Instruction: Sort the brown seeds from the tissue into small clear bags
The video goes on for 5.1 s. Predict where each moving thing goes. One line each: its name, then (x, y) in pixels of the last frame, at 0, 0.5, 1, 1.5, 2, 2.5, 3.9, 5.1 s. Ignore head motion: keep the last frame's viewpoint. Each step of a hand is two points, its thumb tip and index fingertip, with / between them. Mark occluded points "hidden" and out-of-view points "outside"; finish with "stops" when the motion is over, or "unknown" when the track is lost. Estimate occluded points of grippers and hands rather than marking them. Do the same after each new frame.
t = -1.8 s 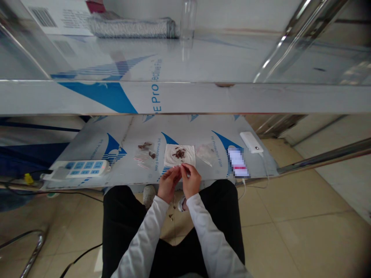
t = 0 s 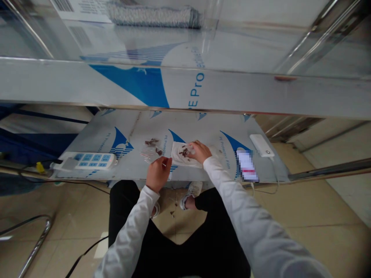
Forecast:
small clear plastic bag: (188, 150) (181, 149) (181, 149) (211, 148) (217, 151) (219, 151) hidden hidden
left hand: (172, 160)/(171, 164) (162, 167)/(161, 172) (165, 170)/(164, 175) (157, 177)/(157, 181) (169, 182)/(168, 185) (168, 185)/(168, 187) (167, 188)/(167, 187) (148, 150)/(147, 151)
right hand: (187, 157)/(188, 147) (183, 149)/(181, 153) (184, 148)/(183, 152) (204, 149)/(210, 141) (221, 150)/(224, 146) (224, 149)/(225, 146) (220, 147)/(221, 143) (190, 166)/(191, 158)

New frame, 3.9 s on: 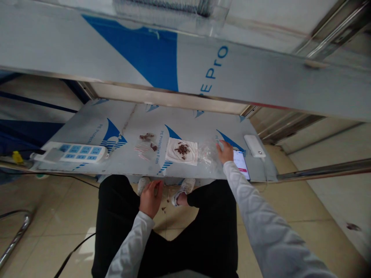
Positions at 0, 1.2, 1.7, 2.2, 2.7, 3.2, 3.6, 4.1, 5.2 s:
small clear plastic bag: hidden (137, 147) (167, 172) (174, 185) (182, 190) (189, 181) (182, 173) (183, 146) hidden
small clear plastic bag: hidden hidden hidden hidden hidden hidden hidden (144, 145) (178, 164)
left hand: (161, 184)/(162, 183) (143, 144)/(142, 145) (166, 171)/(164, 170) (175, 189)/(175, 188) (175, 188)/(174, 191) (178, 176)/(179, 180) (172, 170)/(171, 172) (142, 152)/(145, 147) (180, 166)/(179, 167)
right hand: (216, 145)/(217, 142) (187, 162)/(188, 155) (170, 181)/(166, 181) (178, 191)/(174, 191) (190, 190)/(189, 183) (180, 195)/(184, 169) (179, 178)/(182, 166) (187, 152)/(184, 146) (199, 159)/(198, 155)

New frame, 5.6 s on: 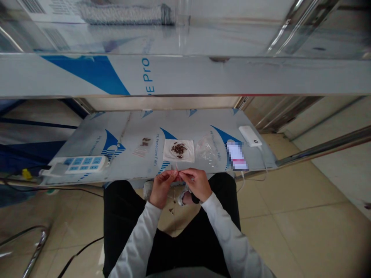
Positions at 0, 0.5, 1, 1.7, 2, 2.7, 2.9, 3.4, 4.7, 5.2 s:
small clear plastic bag: (177, 169) (177, 179) (177, 175) (174, 145) (174, 144) hidden hidden hidden hidden hidden
small clear plastic bag: hidden hidden hidden (141, 147) (139, 146) (169, 167) (178, 169) (175, 181) (177, 145) (175, 144)
left hand: (177, 173)/(178, 173) (171, 178)/(170, 180) (166, 169)/(166, 175) (141, 154)/(146, 152) (138, 153)/(143, 151) (167, 167)/(169, 167) (180, 178)/(181, 175) (177, 184)/(178, 184) (146, 158)/(146, 155) (145, 156)/(148, 157)
right hand: (180, 174)/(177, 176) (186, 177)/(184, 179) (173, 179)/(175, 164) (177, 145)/(176, 148) (179, 145)/(177, 144) (192, 163)/(191, 158) (182, 176)/(179, 173) (179, 186)/(173, 187) (182, 151)/(179, 143) (177, 143)/(177, 145)

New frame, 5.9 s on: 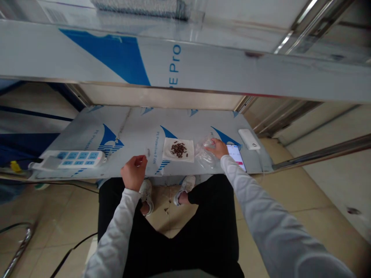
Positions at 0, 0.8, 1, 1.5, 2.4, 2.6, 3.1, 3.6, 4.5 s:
small clear plastic bag: (146, 155) (182, 181) (181, 187) (180, 181) (185, 150) (181, 145) (178, 143) (182, 141) hidden
left hand: (145, 158)/(144, 158) (183, 187)/(183, 188) (177, 187)/(176, 189) (172, 180)/(170, 182) (156, 177)/(156, 180) (156, 186)/(157, 191) (147, 188)/(149, 191) (151, 189)/(153, 192) (167, 194)/(166, 197)
right hand: (206, 148)/(211, 141) (184, 182)/(180, 187) (186, 183)/(182, 186) (172, 196)/(175, 166) (177, 154)/(179, 146) (180, 151)/(181, 143) (182, 153)/(178, 145) (179, 146)/(179, 136) (197, 163)/(206, 148)

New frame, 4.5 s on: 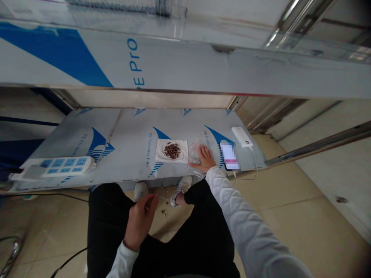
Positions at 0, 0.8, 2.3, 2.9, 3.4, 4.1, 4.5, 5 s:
bunch of empty clear bags: (199, 156) (199, 150) (198, 146) (203, 141) (175, 144) (112, 150) (114, 151) (131, 150)
left hand: (158, 197)/(158, 200) (160, 198)/(159, 201) (157, 197)/(156, 200) (157, 199)/(156, 201) (153, 200)/(154, 202) (105, 193)/(110, 192) (137, 158)/(135, 149) (136, 149)/(134, 149)
right hand: (190, 163)/(199, 147) (193, 159)/(202, 140) (200, 150)/(201, 147) (205, 148)/(201, 144) unknown

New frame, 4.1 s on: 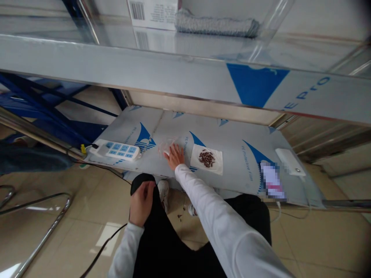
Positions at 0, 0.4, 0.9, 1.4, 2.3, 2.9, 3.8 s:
bunch of empty clear bags: (172, 148) (174, 149) (182, 149) stops
small clear plastic bag: hidden hidden (171, 148) (191, 182) (205, 197) (208, 220) (205, 225)
left hand: (155, 183)/(156, 183) (176, 158)/(175, 150) (177, 149)/(174, 149) (195, 177)/(193, 173) (207, 211)/(204, 218) (208, 229)/(216, 203) (210, 228)/(212, 208)
right hand: (165, 154)/(170, 147) (192, 177)/(189, 167) (206, 209)/(198, 200) (218, 192)/(211, 185) (216, 204)/(213, 199) (210, 225)/(203, 223) (207, 219)/(201, 219)

